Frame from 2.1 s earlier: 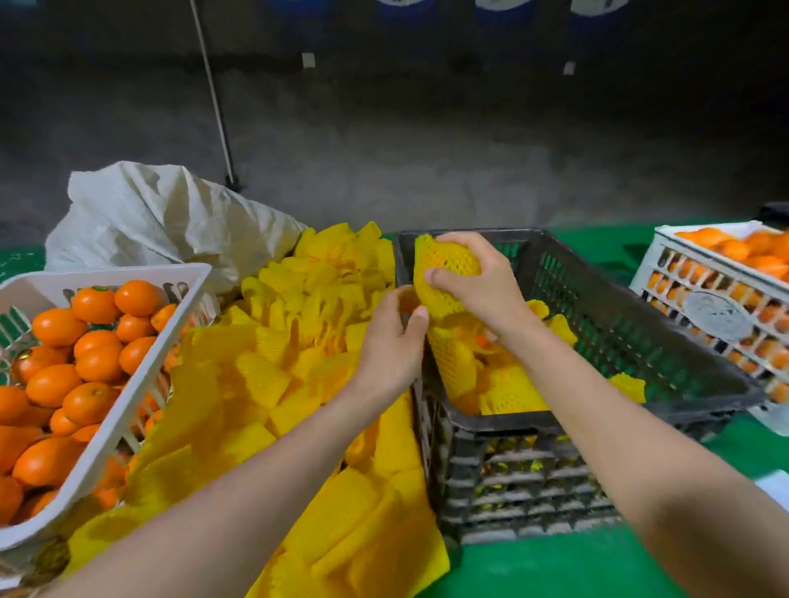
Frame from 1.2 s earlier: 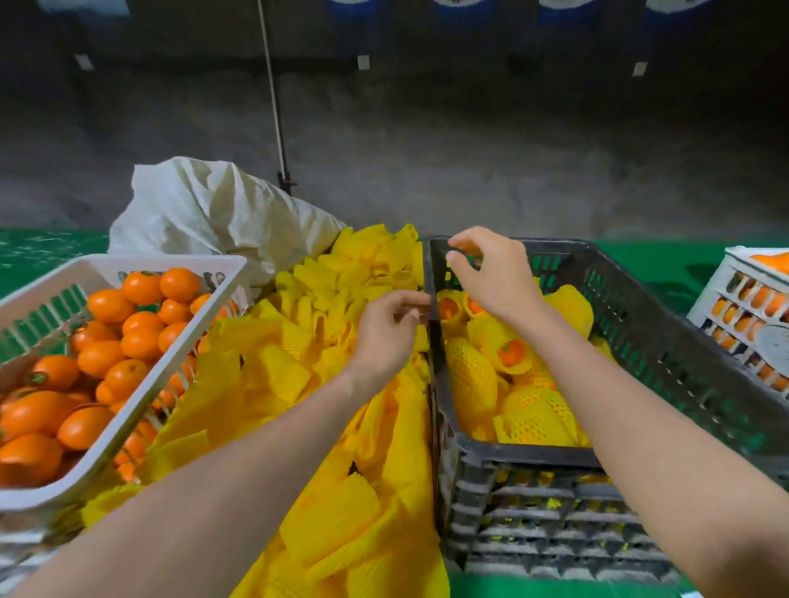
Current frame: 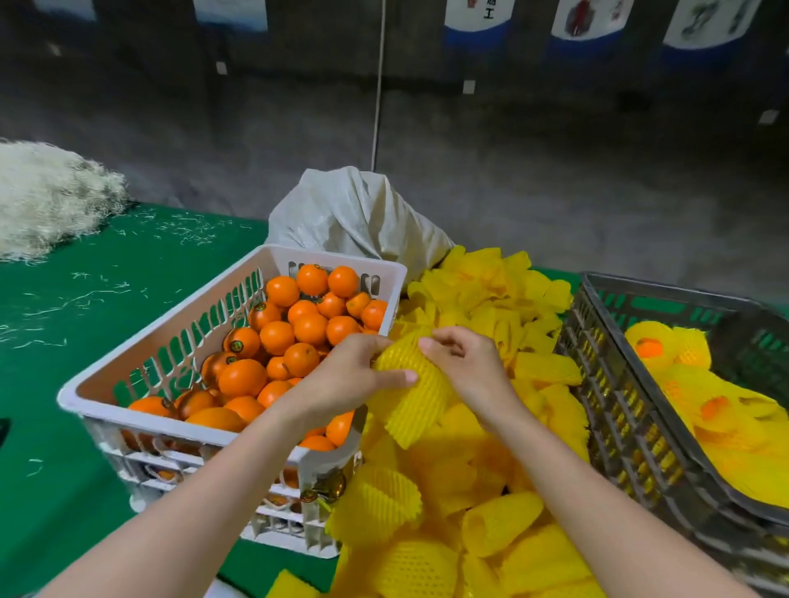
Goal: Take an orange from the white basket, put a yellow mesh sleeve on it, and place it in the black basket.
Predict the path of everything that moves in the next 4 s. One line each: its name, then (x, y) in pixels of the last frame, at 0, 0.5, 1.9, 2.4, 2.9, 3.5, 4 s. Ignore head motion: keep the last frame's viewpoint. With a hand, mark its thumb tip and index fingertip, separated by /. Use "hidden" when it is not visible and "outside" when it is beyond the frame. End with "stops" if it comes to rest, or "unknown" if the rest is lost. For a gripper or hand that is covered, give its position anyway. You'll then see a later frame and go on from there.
yellow mesh sleeve: (409, 390) (317, 347) (325, 344) (327, 342) (339, 305) (341, 319) (341, 312)
left hand: (420, 377)/(422, 369) (322, 318)/(321, 329) (336, 316)/(331, 299) unknown
right hand: (418, 341)/(419, 342) (331, 310)/(341, 318) (339, 312)/(348, 311) (344, 307)/(355, 311) (352, 291)/(361, 292) (355, 290)/(365, 293) (347, 285)/(352, 287)

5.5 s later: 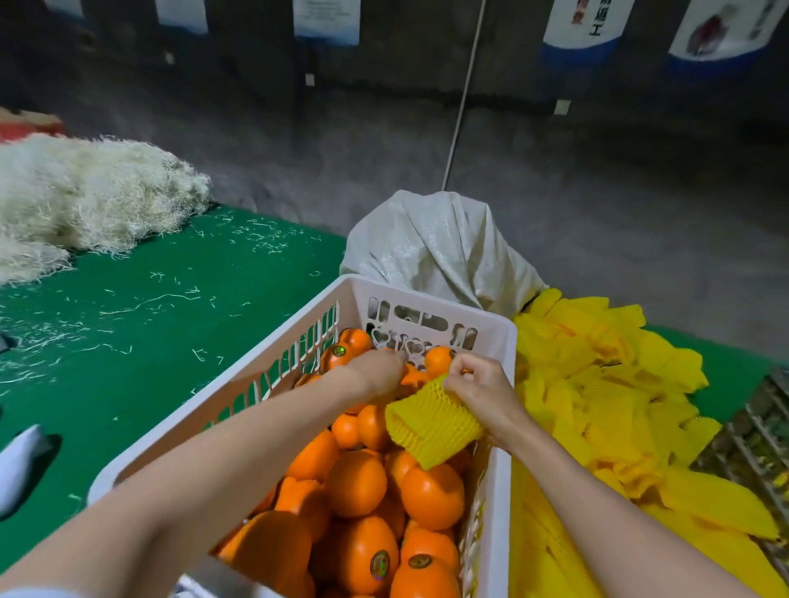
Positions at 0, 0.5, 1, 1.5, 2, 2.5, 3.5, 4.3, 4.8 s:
yellow mesh sleeve: (434, 422) (440, 426) (446, 384) (441, 394) (440, 405) (440, 399) (604, 515) outside outside
orange: hidden hidden hidden hidden hidden (360, 382) (482, 526) outside outside
right hand: (441, 383)/(451, 387) (443, 381)/(457, 387) (467, 353)/(475, 362) (457, 360)/(467, 371) (452, 365)/(464, 375) (455, 362)/(465, 371) (641, 475)/(648, 470) outside outside

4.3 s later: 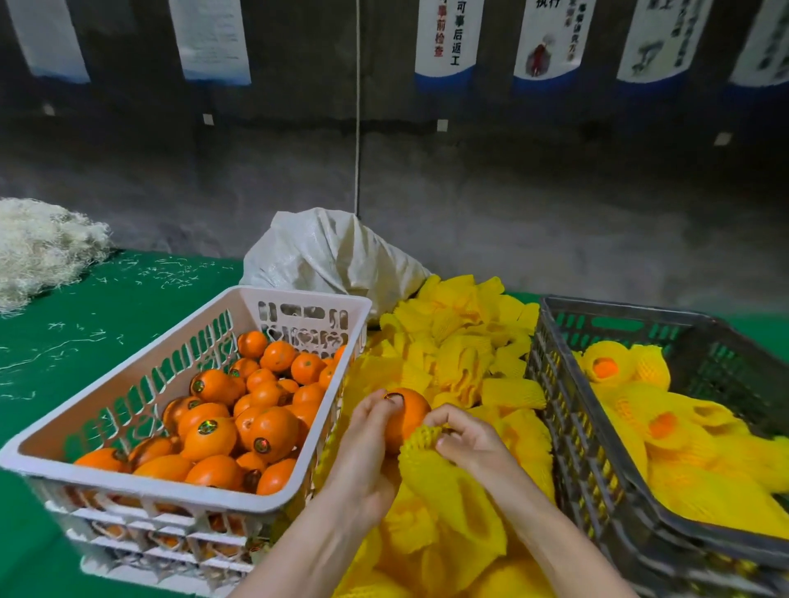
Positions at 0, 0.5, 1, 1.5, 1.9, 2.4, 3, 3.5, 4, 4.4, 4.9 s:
yellow mesh sleeve: (446, 483) (455, 483) (454, 475) (446, 455) (446, 431) (445, 431) (452, 439) (454, 442) (465, 444) (463, 431) (481, 418)
orange: (404, 419) (429, 424) (423, 417) (439, 427) (447, 436) (449, 436) (450, 434) (460, 441) (466, 454) (463, 432) (482, 419)
left hand: (401, 399)/(397, 389) (450, 436)/(439, 403) (464, 463)/(435, 384) (443, 412)/(460, 405) (415, 387)/(466, 395) (409, 382)/(440, 388) (437, 404)/(436, 409) (422, 393)/(413, 395) (431, 398)/(422, 402) (460, 419)/(462, 404) (468, 394)/(480, 391)
right hand: (424, 438)/(420, 435) (466, 412)/(457, 418) (456, 408)/(444, 413) (469, 401)/(453, 395) (480, 379)/(457, 407) (484, 394)/(434, 395) (486, 394)/(432, 395) (479, 401)/(444, 400) (484, 405)/(462, 403) (485, 433)/(493, 391) (471, 424)/(469, 374)

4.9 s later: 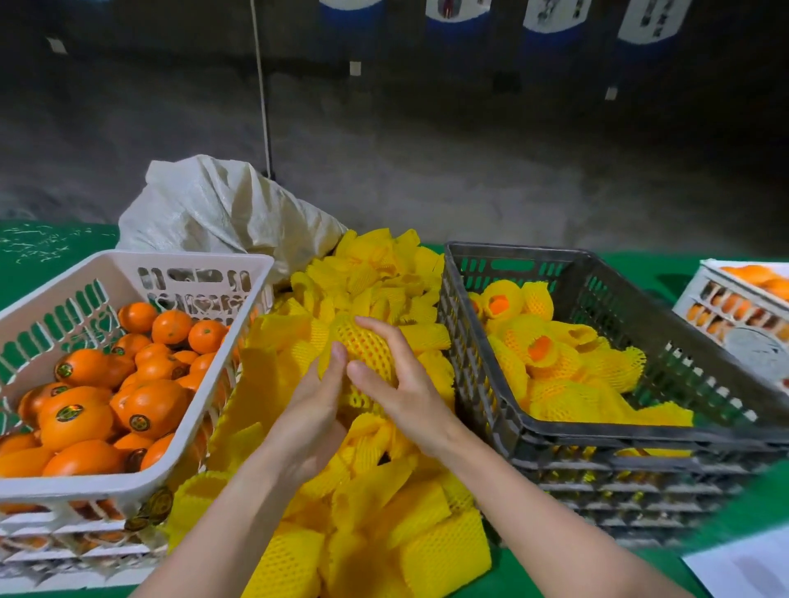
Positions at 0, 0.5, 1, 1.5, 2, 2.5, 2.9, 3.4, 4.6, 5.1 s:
yellow mesh sleeve: (361, 360) (554, 273) (566, 303) (572, 318) stops
orange: (361, 360) (555, 275) (567, 305) (571, 321) stops
yellow mesh sleeve: hidden hidden hidden hidden (321, 451) (316, 390) (276, 366) (233, 384) (337, 403) (327, 420)
orange: (155, 408) (155, 408) (155, 408) (155, 408) (155, 408) (155, 408) (155, 408) (149, 412) (307, 375) (306, 374)
left hand: (346, 338)/(367, 335) (521, 327)/(527, 322) (541, 352)/(540, 342) (399, 317)/(420, 304) (265, 358)/(280, 351) (306, 369)/(294, 370) (280, 353)/(267, 346) (164, 396)/(164, 364) (283, 350)/(328, 349) (309, 368)/(322, 343)
right hand: (348, 366)/(349, 319) (535, 278)/(562, 251) (548, 317)/(563, 279) (436, 285)/(433, 268) (330, 444)/(315, 430) (322, 347)/(312, 323) (282, 353)/(290, 325) (253, 350)/(263, 346) (340, 352)/(348, 349) (326, 353)/(345, 374)

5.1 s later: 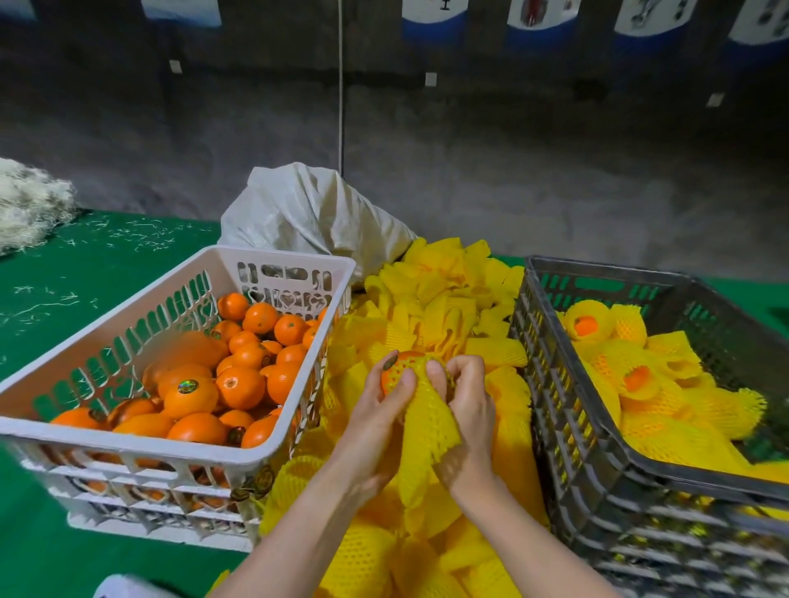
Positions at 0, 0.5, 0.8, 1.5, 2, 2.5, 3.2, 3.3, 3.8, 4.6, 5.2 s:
yellow mesh sleeve: (424, 425) (422, 406) (424, 395) (416, 395) (428, 399) (420, 399) (683, 303) (688, 315) (703, 346) (684, 357) (684, 357)
orange: (406, 377) (419, 401) (421, 396) (421, 392) (428, 406) (419, 398) (682, 307) (687, 318) (703, 349) (692, 354) (692, 354)
yellow mesh sleeve: hidden hidden hidden hidden hidden hidden hidden hidden hidden (428, 463) (365, 399)
left hand: (410, 372)/(415, 349) (379, 346)/(434, 359) (380, 339)/(433, 355) (350, 345)/(364, 385) (398, 340)/(415, 378) (409, 350)/(423, 362) (647, 363)/(646, 368) (631, 377)/(632, 384) (635, 368)/(638, 373) (398, 398)/(400, 386) (370, 392)/(331, 405)
right hand: (430, 359)/(446, 382) (450, 332)/(455, 362) (425, 349)/(433, 364) (434, 358)/(413, 354) (447, 355)/(432, 360) (411, 386)/(410, 354) (650, 298)/(678, 276) (657, 311)/(687, 294) (640, 350)/(652, 320) (439, 460)/(436, 449) (372, 382)/(373, 353)

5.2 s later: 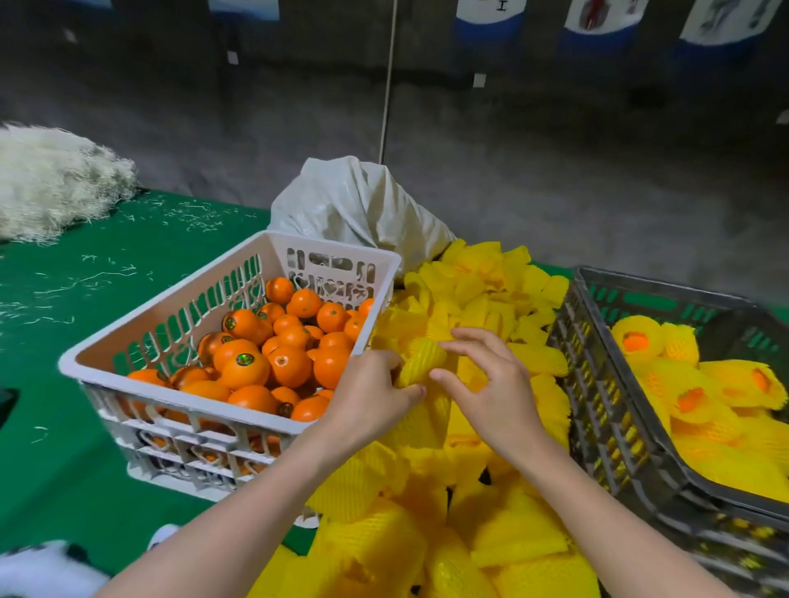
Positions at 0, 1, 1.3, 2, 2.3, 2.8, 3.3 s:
yellow mesh sleeve: (422, 388) (368, 365) (377, 397) (483, 407) (477, 415) (469, 392) (470, 383)
orange: (290, 366) (311, 331) (368, 321) (449, 368) (443, 364) (452, 387) (463, 382)
left hand: (425, 383)/(390, 390) (319, 336)/(304, 308) (353, 311)/(373, 309) (453, 338)/(476, 353) (467, 350)/(470, 342) (445, 334)/(482, 347) (428, 328)/(440, 344)
right hand: (429, 372)/(433, 345) (398, 341)/(410, 343) (402, 361)/(404, 350) (494, 354)/(495, 347) (492, 358)/(491, 371) (497, 334)/(502, 369) (501, 344)/(457, 360)

